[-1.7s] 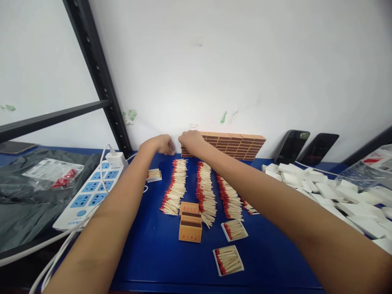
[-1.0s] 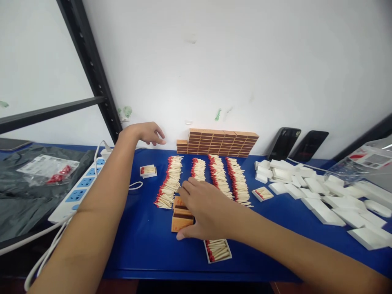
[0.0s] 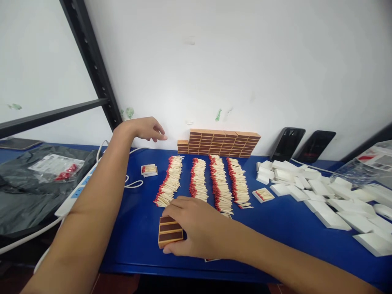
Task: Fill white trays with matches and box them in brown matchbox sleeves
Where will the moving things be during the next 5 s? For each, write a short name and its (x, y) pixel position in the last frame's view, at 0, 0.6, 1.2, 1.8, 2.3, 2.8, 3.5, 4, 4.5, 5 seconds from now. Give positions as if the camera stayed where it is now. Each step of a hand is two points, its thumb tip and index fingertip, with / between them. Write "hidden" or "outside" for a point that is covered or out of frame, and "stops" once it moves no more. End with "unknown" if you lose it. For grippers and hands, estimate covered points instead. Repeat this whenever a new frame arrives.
stack of brown matchboxes: (171, 232) (312, 211) (313, 215) (315, 220) stops
white match tray: (149, 170) (149, 169) (160, 171) (165, 188) (166, 189) (165, 187) (178, 174) (201, 160) hidden hidden
left hand: (167, 142)/(163, 137) (146, 179)/(147, 170) (159, 180)/(160, 172) (164, 196)/(168, 185) (162, 217)/(176, 170) (166, 211)/(178, 172) (175, 201)/(178, 161) (173, 177)/(172, 165) (154, 179)/(152, 169) (154, 177)/(153, 166)
right hand: (165, 255)/(166, 224) (302, 210)/(302, 205) (252, 181)/(252, 182) (171, 188)/(172, 192) (172, 190)/(172, 192) (172, 192)/(172, 191) (187, 175)/(186, 175) (214, 156)/(214, 163) (302, 156)/(311, 161) (270, 150)/(272, 152)

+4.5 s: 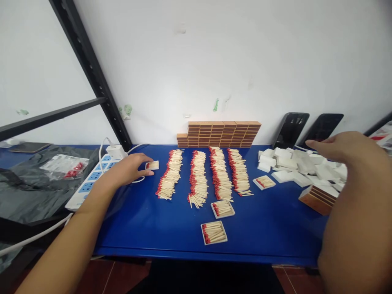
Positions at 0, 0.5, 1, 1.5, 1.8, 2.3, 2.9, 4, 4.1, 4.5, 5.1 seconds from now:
white match tray: (152, 165) (153, 165) (170, 169) (169, 173) (166, 173) (167, 169) (166, 169) hidden hidden hidden hidden
left hand: (155, 172)/(153, 163) (155, 170)/(154, 160) (170, 174)/(172, 157) (169, 177)/(174, 159) (169, 179)/(173, 157) (168, 180)/(174, 159) (170, 180)/(174, 159) (167, 165)/(173, 158) (170, 170)/(174, 161) stops
right hand: (305, 141)/(315, 146) (270, 137)/(272, 139) (184, 162)/(183, 166) (175, 169)/(177, 178) (172, 171)/(174, 176) (173, 172)/(173, 170) (174, 171)/(170, 168) unknown

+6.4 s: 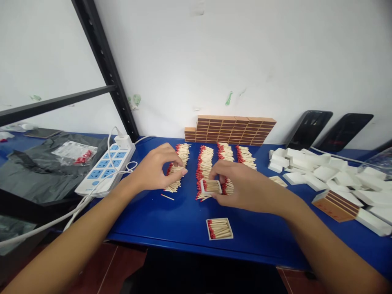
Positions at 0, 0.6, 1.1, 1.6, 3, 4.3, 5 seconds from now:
white match tray: (211, 187) (191, 178) (179, 169) (175, 153) (177, 147) hidden hidden
left hand: (186, 171)/(184, 169) (193, 175)/(180, 182) (184, 157)/(169, 168) (176, 157)/(171, 150) (165, 148)/(168, 146) (169, 150)/(170, 147) (171, 152)/(171, 148)
right hand: (217, 194)/(215, 188) (192, 187)/(190, 175) (184, 163)/(189, 172) (181, 153)/(184, 156) (186, 149)/(184, 147) (312, 147)/(317, 151) (223, 236)/(220, 223)

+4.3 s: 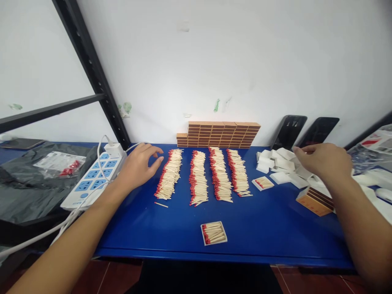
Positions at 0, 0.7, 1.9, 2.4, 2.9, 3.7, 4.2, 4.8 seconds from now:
white match tray: (214, 233) (211, 230) (173, 159) (175, 152) (174, 153) (174, 152) (231, 126) (294, 150)
left hand: (162, 157)/(163, 154) (163, 159)/(164, 155) (168, 153)/(158, 167) (164, 151)/(163, 152) (160, 149)/(159, 149) (159, 149)/(158, 150) (163, 163)/(160, 157) (166, 203)/(173, 151)
right hand: (294, 149)/(298, 152) (218, 241)/(214, 228) (174, 160)/(179, 164) (176, 150)/(180, 154) (176, 156)/(179, 158) (180, 155)/(178, 153) (240, 129)/(241, 130) (303, 150)/(309, 155)

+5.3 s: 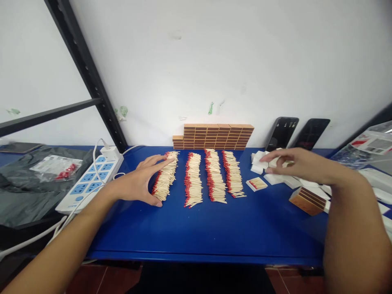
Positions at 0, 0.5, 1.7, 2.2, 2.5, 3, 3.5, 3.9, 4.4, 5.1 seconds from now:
white match tray: (257, 184) (256, 181) (242, 169) (239, 169) (239, 169) (240, 167) (240, 165) (240, 166) (244, 161) (286, 151)
left hand: (163, 205)/(173, 160) (169, 194)/(173, 157) (238, 179)/(235, 166) (241, 186)/(243, 161) (240, 182)/(242, 161) (240, 181)/(242, 160) (240, 180)/(242, 160) (240, 180)/(242, 160) (240, 180)/(237, 158) (243, 182)/(236, 171)
right hand: (269, 170)/(267, 163) (260, 187)/(258, 178) (246, 170)/(242, 171) (242, 171)/(241, 170) (241, 172)/(242, 170) (240, 172)/(242, 169) (242, 169)/(244, 167) (241, 168)/(243, 166) (245, 162)/(249, 161) (281, 149)/(282, 153)

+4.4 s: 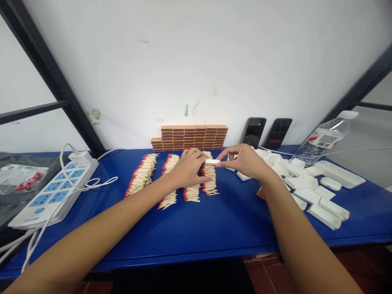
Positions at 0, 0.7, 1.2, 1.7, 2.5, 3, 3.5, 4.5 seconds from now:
stack of brown matchboxes: (261, 194) (261, 194) (271, 192) (249, 189) (248, 192) (248, 192) (248, 192) hidden
white match tray: (213, 162) (252, 150) hidden hidden hidden hidden hidden hidden
brown matchbox sleeve: hidden hidden hidden hidden (212, 200) (213, 201) (217, 205) (239, 214)
white match tray: hidden hidden hidden hidden hidden (199, 203) (206, 205) (204, 225)
left hand: (212, 179)/(210, 159) (214, 182)/(210, 171) (216, 179)/(215, 166) (188, 173)/(191, 168) (213, 213)/(211, 195) (212, 213)/(211, 193) (213, 217)/(218, 197) (211, 238)/(204, 214)
right hand: (214, 163)/(220, 161) (249, 149)/(251, 152) (264, 194)/(270, 187) (253, 181)/(253, 181) (217, 205)/(221, 194) (215, 199)/(220, 207) (218, 200)/(213, 202) (245, 192)/(253, 184)

